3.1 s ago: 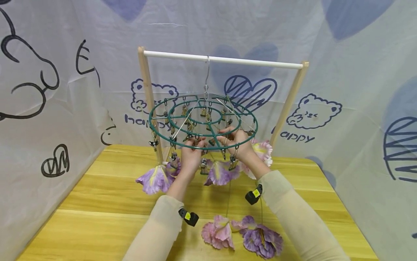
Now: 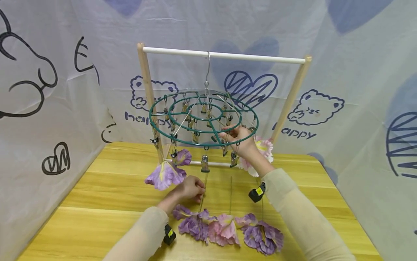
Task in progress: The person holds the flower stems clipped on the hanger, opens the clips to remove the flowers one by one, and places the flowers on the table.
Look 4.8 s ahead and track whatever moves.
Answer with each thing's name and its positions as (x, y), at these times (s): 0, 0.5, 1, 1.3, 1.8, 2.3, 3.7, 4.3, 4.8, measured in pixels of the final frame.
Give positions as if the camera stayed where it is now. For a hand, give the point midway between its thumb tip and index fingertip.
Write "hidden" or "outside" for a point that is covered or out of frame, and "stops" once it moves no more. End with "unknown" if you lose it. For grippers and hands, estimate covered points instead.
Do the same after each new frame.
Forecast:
purple artificial flower: (194, 223) (196, 222) (196, 222) (195, 223) (195, 225) (204, 233) stops
pink artificial flower: (263, 151) (263, 151) (263, 151) (263, 151) (263, 151) (263, 151) (263, 151) (249, 161) (249, 160)
left hand: (204, 187) (205, 190) (206, 191) (206, 191) (207, 191) (207, 181) (222, 147) (232, 142) (233, 142)
right hand: (219, 132) (219, 132) (219, 132) (219, 131) (220, 131) (224, 133) (243, 133) (238, 128) (237, 129)

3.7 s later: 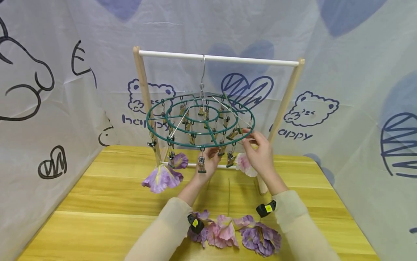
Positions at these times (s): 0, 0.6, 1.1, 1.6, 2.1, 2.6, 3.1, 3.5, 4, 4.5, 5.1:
pink artificial flower: (243, 163) (245, 163) (245, 161) (244, 165) (243, 168) (239, 169) (239, 169) stops
left hand: (219, 149) (229, 144) (231, 144) (229, 145) stops
right hand: (240, 135) (235, 130) (234, 130) (233, 132) stops

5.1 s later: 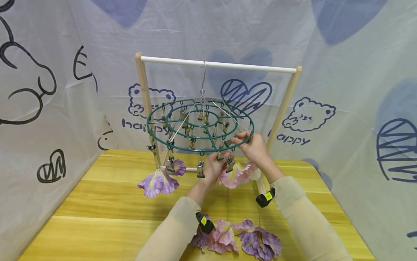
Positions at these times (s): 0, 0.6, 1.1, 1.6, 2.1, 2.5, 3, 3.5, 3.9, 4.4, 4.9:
pink artificial flower: (236, 175) (229, 178) (223, 181) (215, 187) (199, 192) (185, 199) (172, 210) (160, 220) (162, 221) stops
left hand: (227, 152) (220, 155) (216, 158) (209, 162) (197, 167) (190, 172) (179, 184) (172, 196) (171, 199) (173, 202) (172, 204)

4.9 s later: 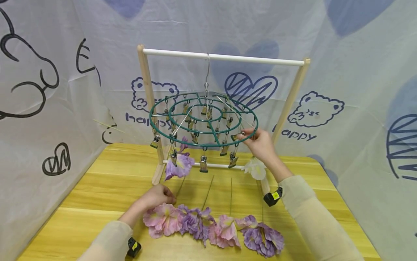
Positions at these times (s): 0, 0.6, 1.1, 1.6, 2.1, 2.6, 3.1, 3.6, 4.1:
pink artificial flower: (164, 219) (161, 220) (143, 213) stops
left hand: (175, 198) (173, 196) (174, 186) (189, 180) (213, 172) (223, 148) (228, 133) (235, 123) (241, 123)
right hand: (236, 134) (236, 132) (238, 133) (244, 137) (255, 138) (259, 139) (255, 140) (249, 138) (247, 141)

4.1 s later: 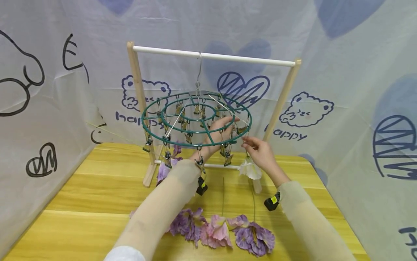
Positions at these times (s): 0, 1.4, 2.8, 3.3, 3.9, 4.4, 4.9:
white artificial flower: (250, 168) (261, 158) (261, 159) (262, 161) (264, 163) (267, 166) (271, 172)
right hand: (240, 141) (241, 140) (240, 141) (241, 142) (242, 144) (245, 147) (250, 151)

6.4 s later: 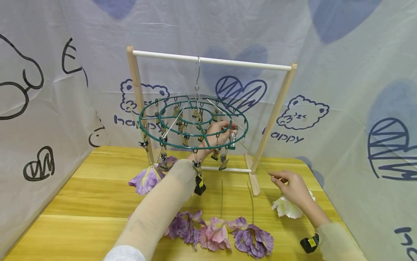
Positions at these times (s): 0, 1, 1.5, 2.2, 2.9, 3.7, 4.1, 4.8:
white artificial flower: (289, 205) (296, 233) (303, 242) (297, 241) (291, 240) stops
left hand: (234, 129) (234, 129) (235, 129) (234, 129) (235, 130) (234, 129) (232, 128) (223, 132)
right hand: (266, 173) (276, 197) (281, 205) (282, 208) (277, 209) (276, 208) (279, 197) (267, 177)

